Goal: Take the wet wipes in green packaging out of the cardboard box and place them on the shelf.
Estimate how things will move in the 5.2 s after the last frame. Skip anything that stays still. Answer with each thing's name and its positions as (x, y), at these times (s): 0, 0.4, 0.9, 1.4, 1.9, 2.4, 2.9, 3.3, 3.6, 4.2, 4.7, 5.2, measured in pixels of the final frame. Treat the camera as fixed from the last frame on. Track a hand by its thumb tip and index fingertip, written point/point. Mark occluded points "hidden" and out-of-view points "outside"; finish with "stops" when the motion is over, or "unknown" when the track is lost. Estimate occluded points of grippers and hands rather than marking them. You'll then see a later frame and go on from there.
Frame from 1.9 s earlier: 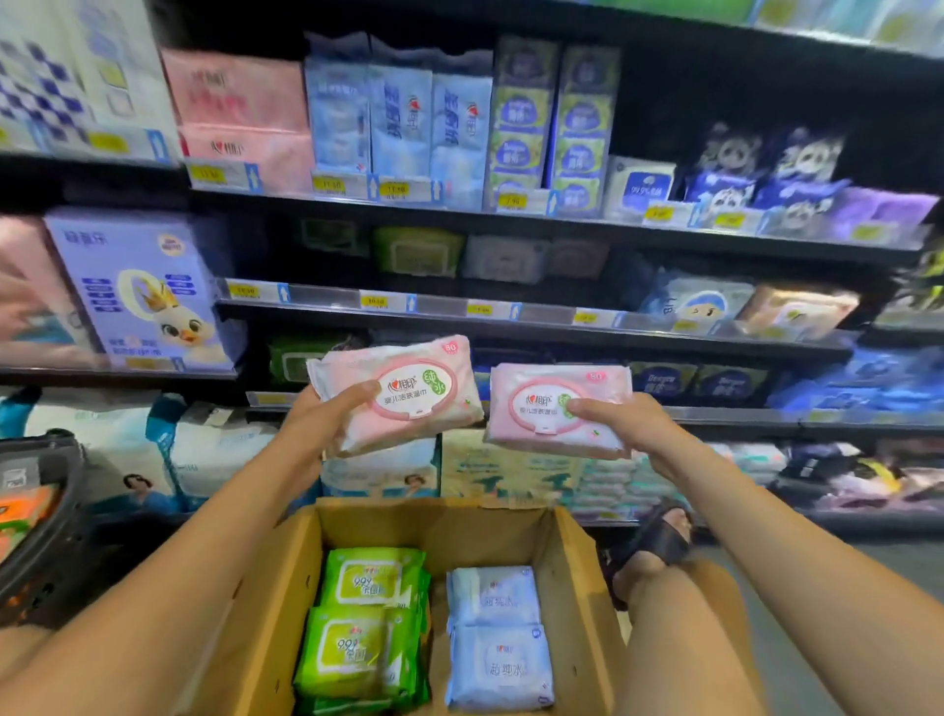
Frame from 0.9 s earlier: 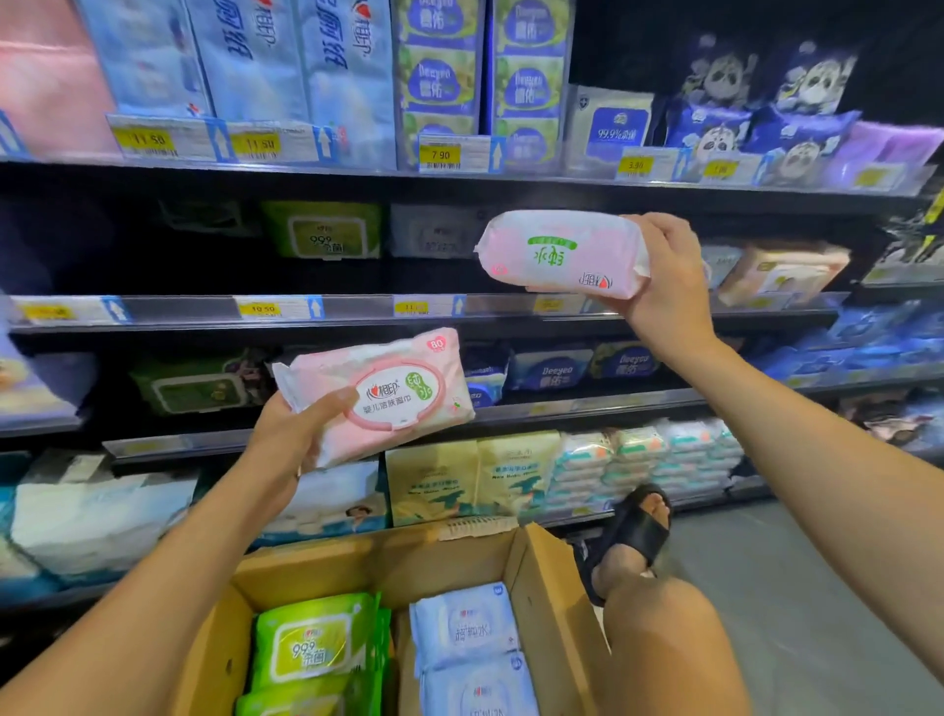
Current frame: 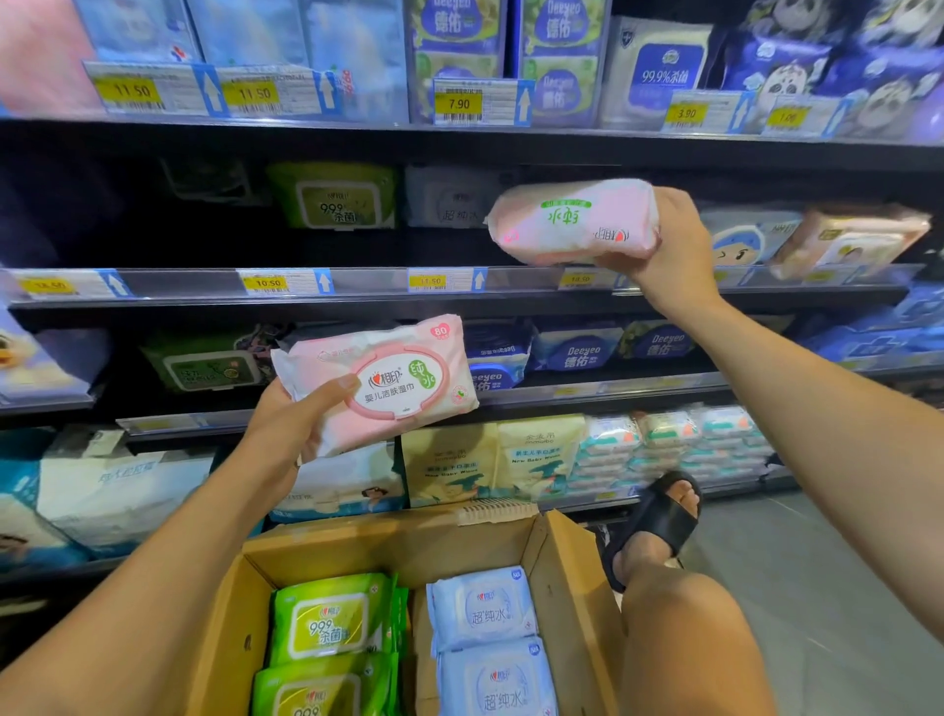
pink wet wipes pack: (575, 223) (589, 218) (588, 227) (588, 224) (588, 220) (586, 210) (594, 208) (594, 208) (594, 208) hidden hidden hidden
pink wet wipes pack: (379, 385) (379, 389) (382, 393) (383, 398) (390, 399) (391, 401) (391, 412) (435, 407) (554, 321) (649, 202) (626, 215) (624, 231)
left hand: (353, 379)/(347, 365) (355, 383)/(347, 367) (358, 391)/(349, 371) (360, 389)/(351, 371) (367, 385)/(354, 375) (372, 393)/(356, 374) (365, 408)/(355, 376) (405, 392)/(382, 357) (522, 325)/(479, 268) (590, 259)/(565, 171) (582, 255)/(549, 218) (583, 278)/(563, 258)
right hand: (594, 259)/(624, 204) (614, 226)/(638, 217) (643, 233)/(667, 227) (535, 255)/(553, 243) (546, 249)/(574, 243) (526, 234)/(573, 249) (537, 253)/(564, 236) (532, 316)/(523, 347) (601, 316)/(594, 296) (655, 249)/(701, 190) (633, 250)/(678, 208) (607, 272)/(619, 249)

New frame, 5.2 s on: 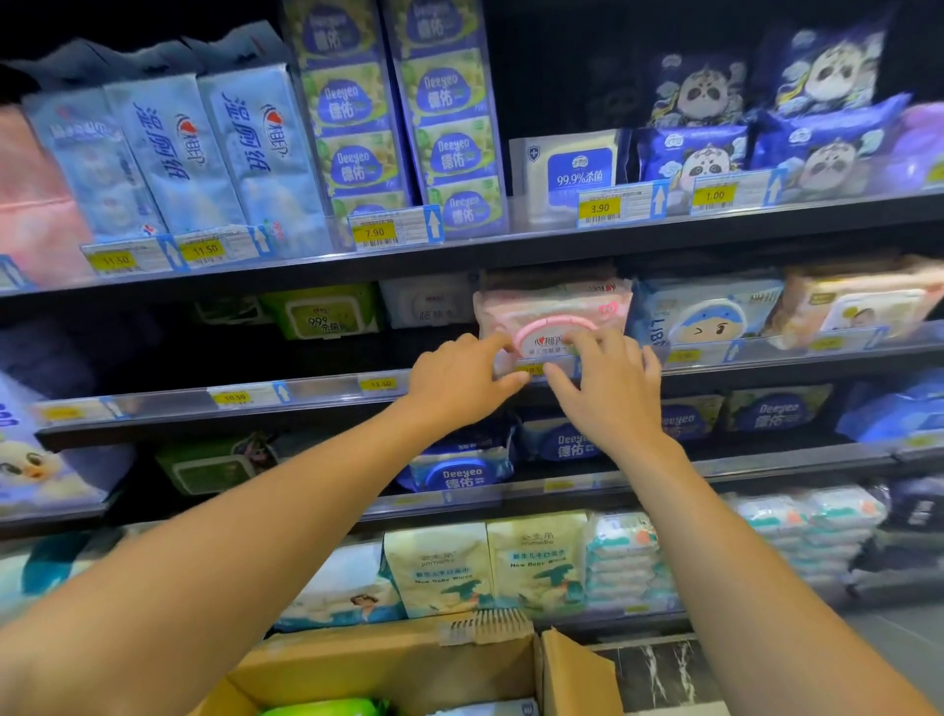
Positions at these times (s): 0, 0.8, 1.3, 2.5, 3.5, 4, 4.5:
left hand: (527, 370)/(511, 351) (542, 366)/(531, 327) (547, 371)/(519, 325) (402, 583)/(398, 491) outside outside outside
right hand: (551, 362)/(567, 337) (549, 351)/(568, 326) (548, 339)/(567, 331) (460, 559)/(471, 487) outside outside outside

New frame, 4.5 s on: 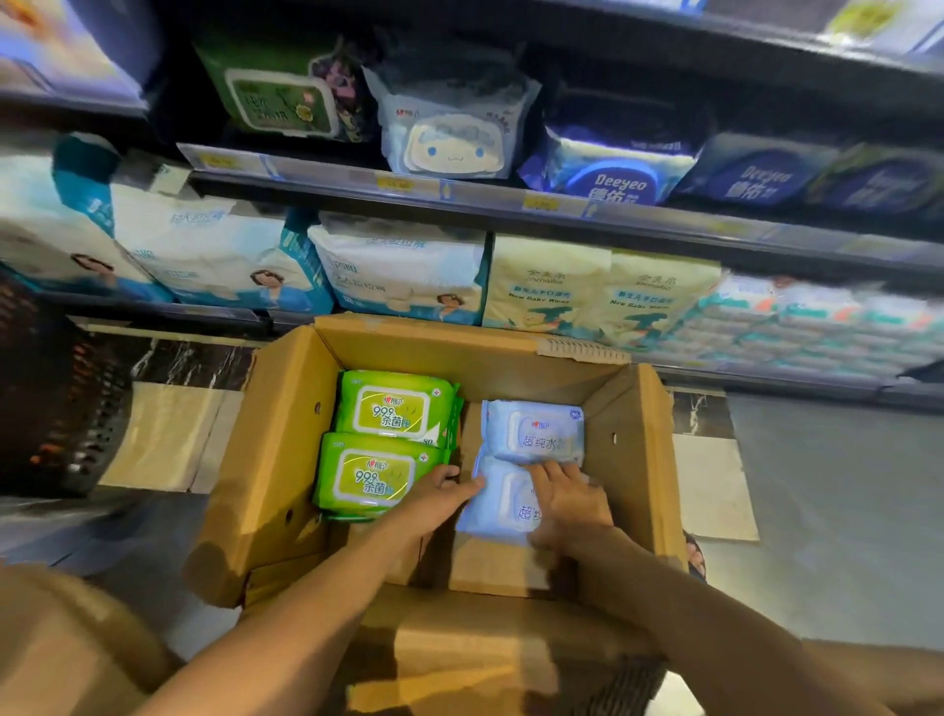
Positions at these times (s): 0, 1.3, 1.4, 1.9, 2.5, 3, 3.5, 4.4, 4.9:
light blue wet wipes pack: (513, 499) (410, 441) (398, 443) (382, 449) (383, 449) (382, 447) (384, 448) (381, 418) (371, 319)
light blue wet wipes pack: (533, 431) (533, 431) (533, 431) (529, 435) (516, 449) (514, 451) (511, 450) (532, 441) (580, 347)
left hand: (483, 479)/(461, 469) (404, 442)/(373, 422) (393, 442)/(365, 422) (364, 443)/(362, 431) (365, 444)/(364, 430) (362, 443)/(362, 435) (364, 446)/(364, 437) (372, 422)/(362, 403) (346, 325)/(338, 297)
right hand: (527, 543)/(532, 479) (557, 506)/(574, 423) (553, 506)/(575, 430) (535, 464)/(569, 422) (532, 484)/(535, 485) (516, 465)/(525, 470) (512, 451)/(512, 459) (537, 445)/(550, 444) (600, 359)/(611, 350)

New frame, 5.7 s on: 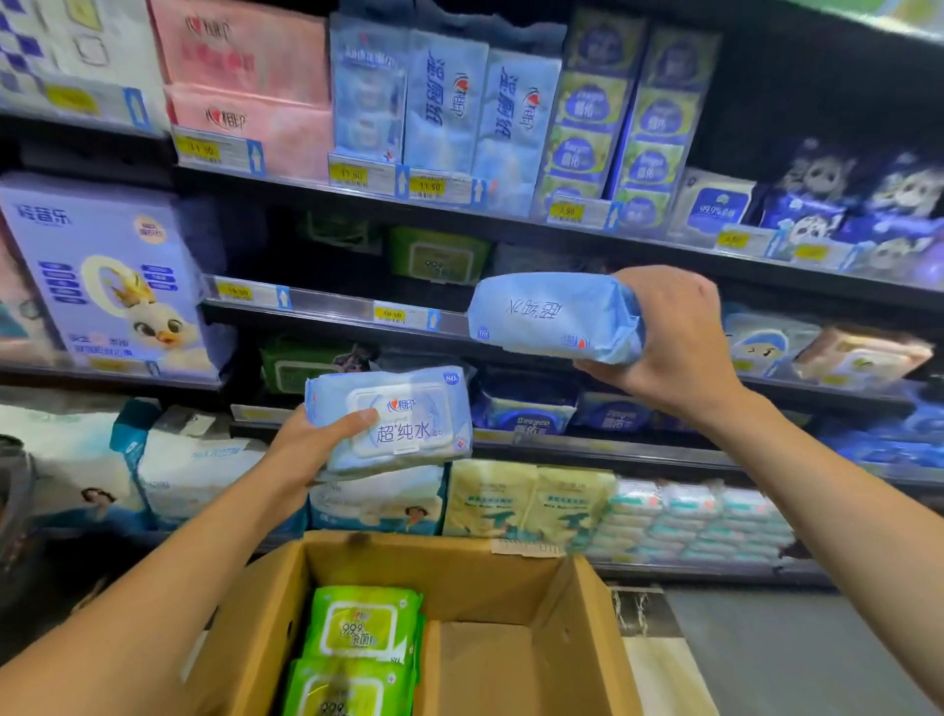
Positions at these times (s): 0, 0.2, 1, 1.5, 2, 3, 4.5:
light blue wet wipes pack: (389, 419) (388, 409) (355, 404) (357, 406) (353, 405) (353, 404) (372, 403)
light blue wet wipes pack: (555, 316) (555, 296) (551, 290) (554, 302) (552, 297) (540, 285) (539, 283)
left hand: (376, 417)/(369, 394) (375, 407)/(366, 382) (346, 399)/(332, 380) (343, 401)/(336, 382) (337, 396)/(328, 377) (346, 395)/(331, 378) (364, 398)/(351, 376)
right hand: (579, 351)/(602, 301) (601, 317)/(616, 257) (566, 323)/(590, 292) (584, 316)/(620, 318) (513, 343)/(531, 314) (529, 305)/(557, 305) (529, 318)/(546, 305)

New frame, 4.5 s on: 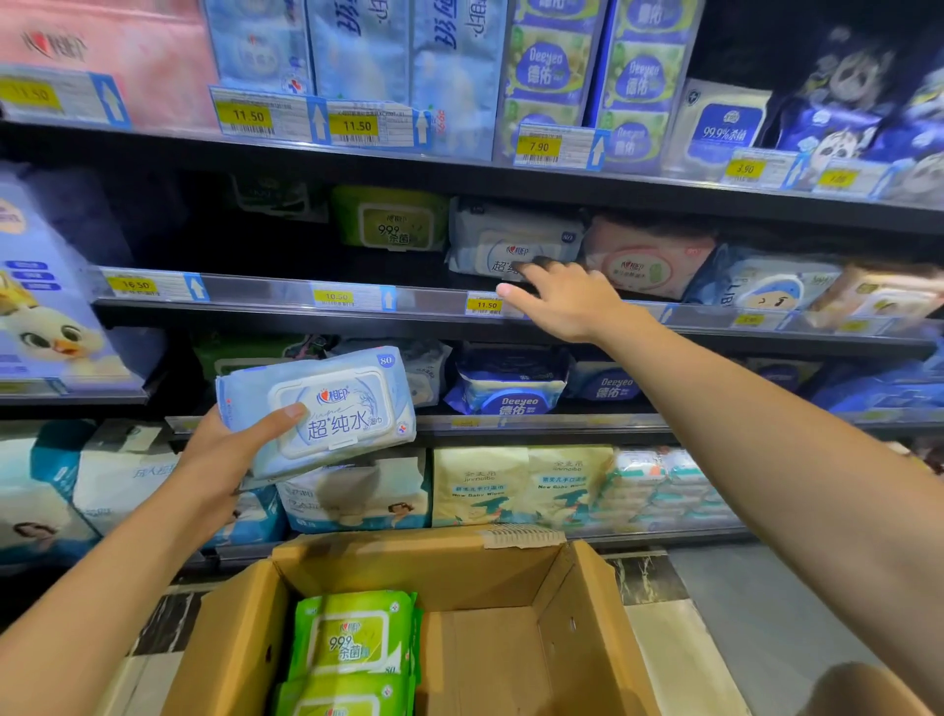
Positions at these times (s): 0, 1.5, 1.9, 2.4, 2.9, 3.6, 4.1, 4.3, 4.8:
light blue wet wipes pack: (317, 412) (511, 287) (529, 249) (522, 254) (519, 267) (532, 265) stops
left hand: (299, 412)/(292, 378) (511, 305)/(474, 235) (505, 292)/(481, 197) (495, 286)/(466, 218) (492, 272)/(440, 234) (512, 315)/(509, 277) (511, 304)/(506, 267) (509, 302)/(507, 265) (500, 332)/(495, 281)
right hand: (504, 287)/(524, 268) (568, 322)/(573, 296) (577, 296)/(605, 243) (571, 292)/(588, 248) (570, 298)/(607, 250) (532, 321)/(547, 282) (528, 309)/(544, 274) (527, 306)/(546, 271) (532, 344)/(552, 290)

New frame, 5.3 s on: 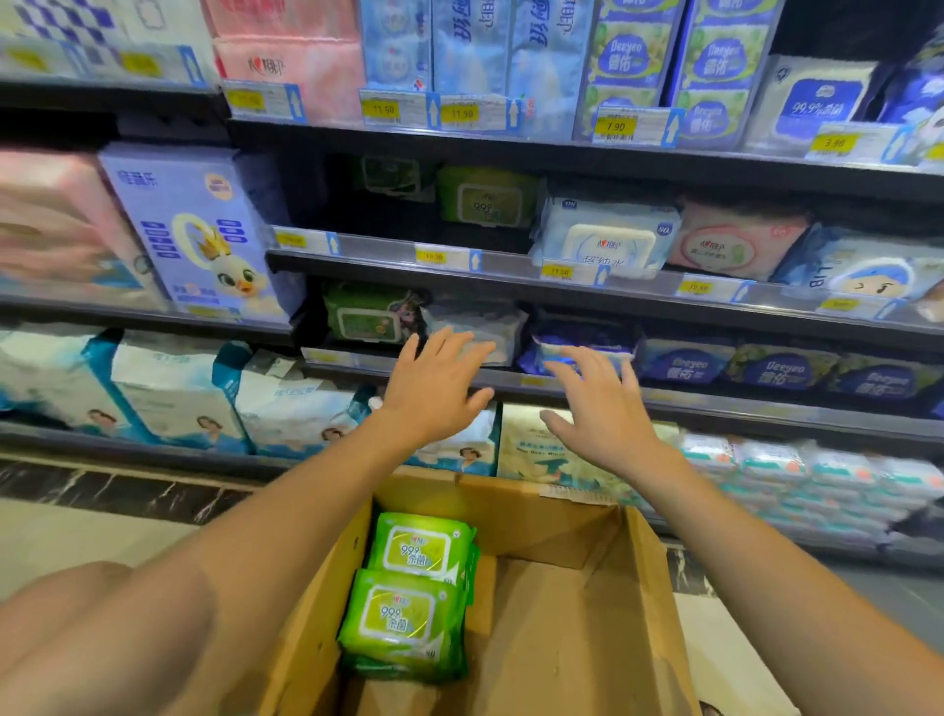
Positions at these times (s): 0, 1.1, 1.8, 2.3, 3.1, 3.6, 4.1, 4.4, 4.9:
lime green wet wipes pack: (401, 619) (401, 619) (414, 617) (411, 615) (447, 602) (514, 607) (536, 634) (542, 651) (543, 654)
lime green wet wipes pack: (420, 549) (420, 549) (420, 549) (420, 549) (420, 549) (422, 552) (428, 571) (429, 569) (438, 576)
left hand: (490, 386)/(489, 337) (370, 551)/(353, 585) (356, 576)/(363, 604) (370, 566)/(383, 590) (432, 579)/(421, 594) (406, 546)/(370, 534) (425, 568)/(375, 583) (432, 549)/(385, 569) (437, 559)/(404, 577)
right hand: (541, 412)/(547, 362) (446, 631)/(466, 609) (441, 620)/(449, 617) (443, 617)/(446, 620) (455, 598)/(458, 604) (522, 607)/(528, 608) (540, 627)/(551, 638) (544, 652)/(562, 657) (536, 653)/(559, 660)

